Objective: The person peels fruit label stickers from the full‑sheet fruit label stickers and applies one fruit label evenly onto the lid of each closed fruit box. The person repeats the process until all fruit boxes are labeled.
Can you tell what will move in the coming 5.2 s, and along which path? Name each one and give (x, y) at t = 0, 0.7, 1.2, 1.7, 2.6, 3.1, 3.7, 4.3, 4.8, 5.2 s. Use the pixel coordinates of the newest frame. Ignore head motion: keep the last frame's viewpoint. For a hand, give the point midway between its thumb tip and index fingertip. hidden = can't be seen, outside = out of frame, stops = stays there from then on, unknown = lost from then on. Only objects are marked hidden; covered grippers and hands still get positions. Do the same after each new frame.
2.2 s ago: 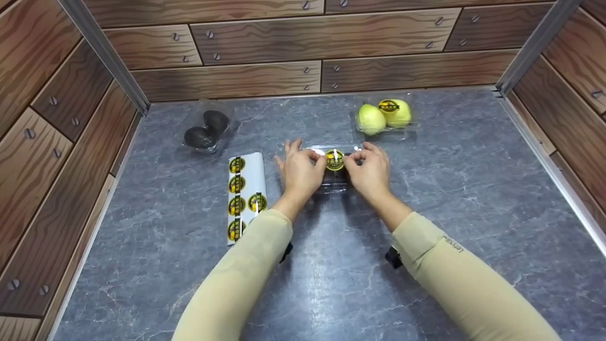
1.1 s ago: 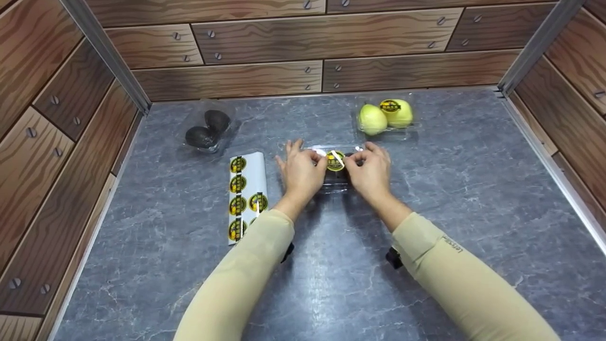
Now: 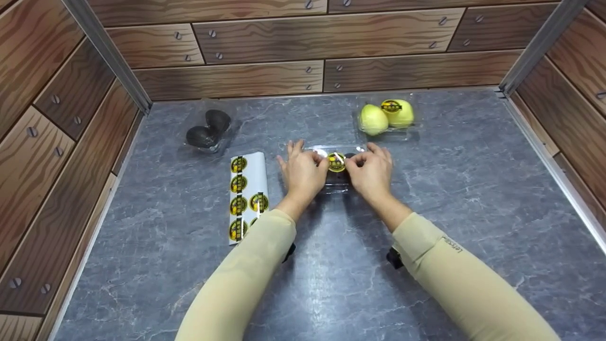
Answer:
left hand: (333, 168) (333, 168) (332, 168) (332, 168) (328, 150) (327, 152) stops
right hand: (357, 168) (357, 168) (357, 168) (357, 167) (360, 148) (359, 149) (361, 149) stops

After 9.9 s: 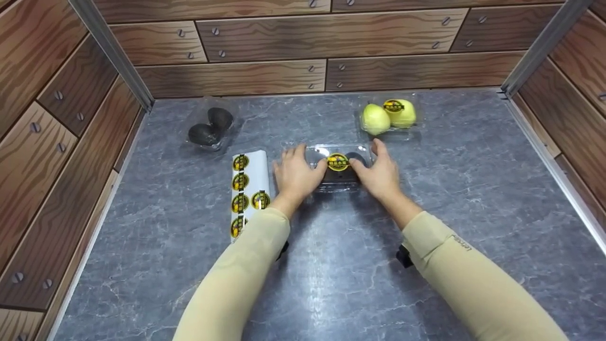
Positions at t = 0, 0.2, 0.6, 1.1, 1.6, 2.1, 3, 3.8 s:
round yellow and black fruit sticker: (338, 162) (338, 162) (338, 162) (338, 162) (336, 162) (331, 156) (321, 136) (318, 121)
clear plastic box of avocados: (339, 168) (339, 168) (339, 168) (339, 168) (338, 168) (333, 161) (323, 141) (320, 127)
left hand: (322, 156) (322, 156) (322, 164) (322, 176) (324, 178) (319, 172) (311, 152) (307, 137)
right hand: (372, 154) (376, 154) (380, 165) (379, 180) (378, 180) (371, 175) (360, 154) (358, 142)

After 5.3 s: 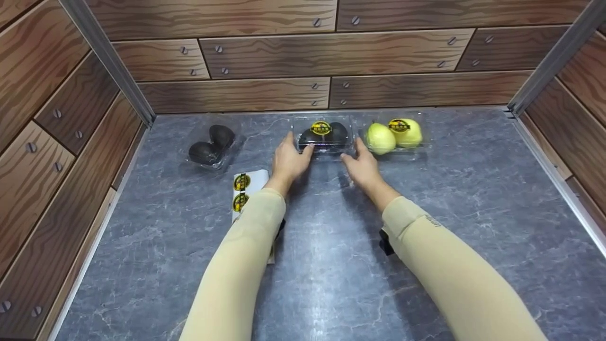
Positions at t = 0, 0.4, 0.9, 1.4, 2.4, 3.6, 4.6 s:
clear plastic box of avocados: (212, 144) (212, 144) (212, 144) (212, 144) (216, 143) (226, 145) (245, 156)
left hand: (309, 144) (305, 143) (270, 139) (216, 145) (208, 157) (207, 152) (221, 158)
right hand: (359, 151) (360, 152) (354, 145) (305, 138) (273, 140) (271, 144) (289, 161)

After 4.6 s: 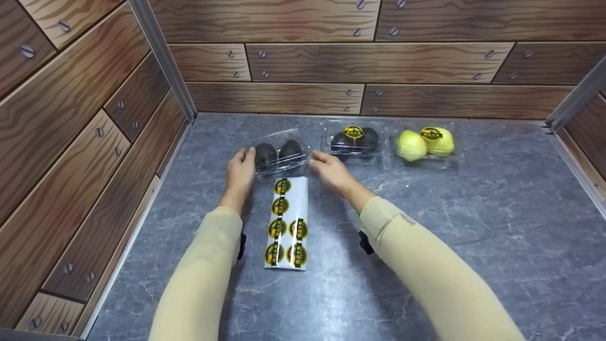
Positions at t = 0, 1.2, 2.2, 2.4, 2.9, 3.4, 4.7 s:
clear plastic box of avocados: (280, 153) (293, 166) (293, 170) (293, 172) (299, 178) (315, 182) (350, 188)
left hand: (257, 154) (270, 159) (272, 163) (269, 169) (276, 169) (290, 169) (324, 174)
right hand: (321, 161) (335, 180) (334, 171) (336, 173) (344, 179) (360, 185) (397, 192)

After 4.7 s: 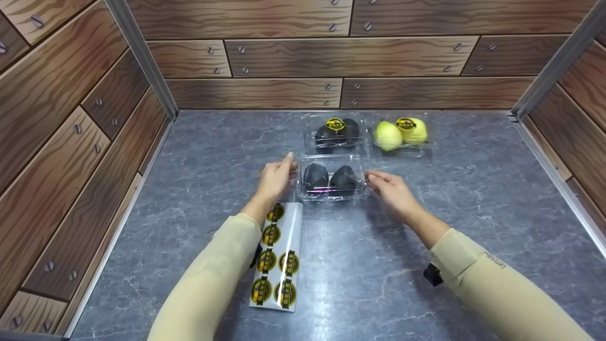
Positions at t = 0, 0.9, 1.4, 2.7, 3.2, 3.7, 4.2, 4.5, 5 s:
left hand: (304, 165) (312, 165) (311, 164) (300, 176) (280, 196) (278, 202) (282, 211) (283, 215) (282, 219)
right hand: (375, 179) (383, 180) (383, 180) (390, 179) (343, 213) (315, 215) (304, 213) stops

